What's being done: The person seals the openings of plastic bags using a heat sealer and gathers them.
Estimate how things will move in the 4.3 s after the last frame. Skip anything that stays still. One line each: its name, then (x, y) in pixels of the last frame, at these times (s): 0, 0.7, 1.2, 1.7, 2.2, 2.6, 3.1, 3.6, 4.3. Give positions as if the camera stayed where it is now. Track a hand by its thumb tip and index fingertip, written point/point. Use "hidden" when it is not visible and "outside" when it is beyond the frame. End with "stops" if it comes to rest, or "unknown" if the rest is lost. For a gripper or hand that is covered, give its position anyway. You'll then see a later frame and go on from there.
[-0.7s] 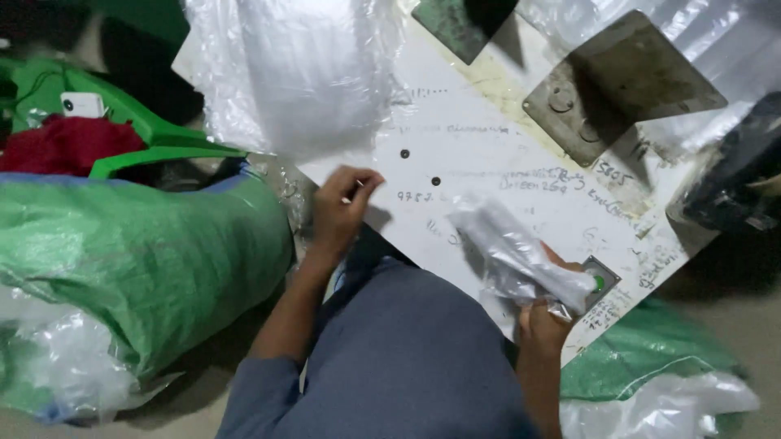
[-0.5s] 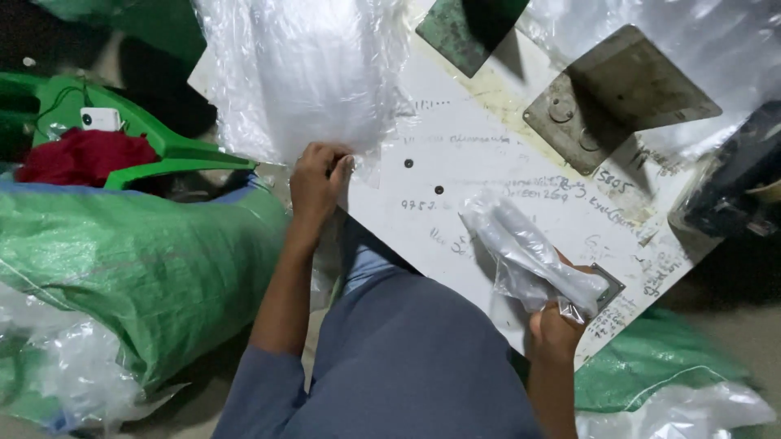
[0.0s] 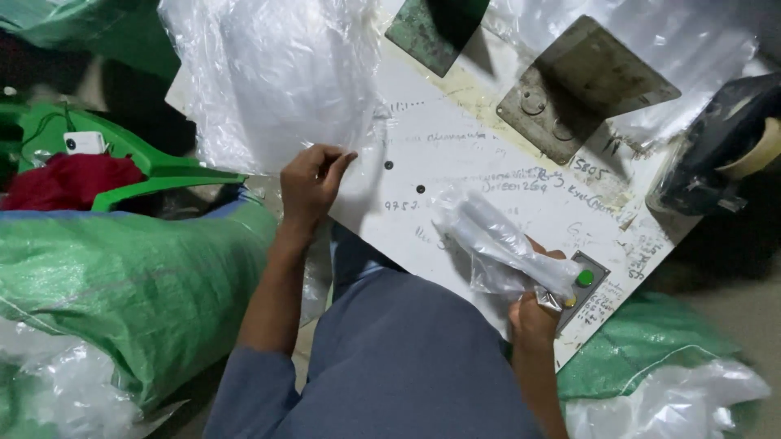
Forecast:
folded bundle of translucent plastic bags: (498, 245) (495, 253) (468, 205) (501, 229) (504, 234) (478, 250) (453, 223) (463, 253) (516, 206)
single clear plastic packaging bag: (327, 119) (409, 195) (449, 179) (502, 227) (508, 231) (482, 246) (458, 217) (464, 249) (513, 205)
left hand: (351, 155)/(345, 158) (460, 184)/(462, 186) (517, 243)/(518, 236) (517, 247)/(532, 225) (500, 233)/(500, 202) (498, 241)/(506, 217) (478, 196)/(482, 188) (470, 218)/(469, 202) (499, 267)/(487, 265)
right hand: (532, 270)/(535, 270) (488, 270)/(509, 252) (517, 244)/(504, 240) (548, 236)/(562, 206) (542, 232)/(562, 210) (505, 253)/(557, 204) (451, 243)/(476, 221) (486, 233)/(492, 217) (767, 172)/(750, 188)

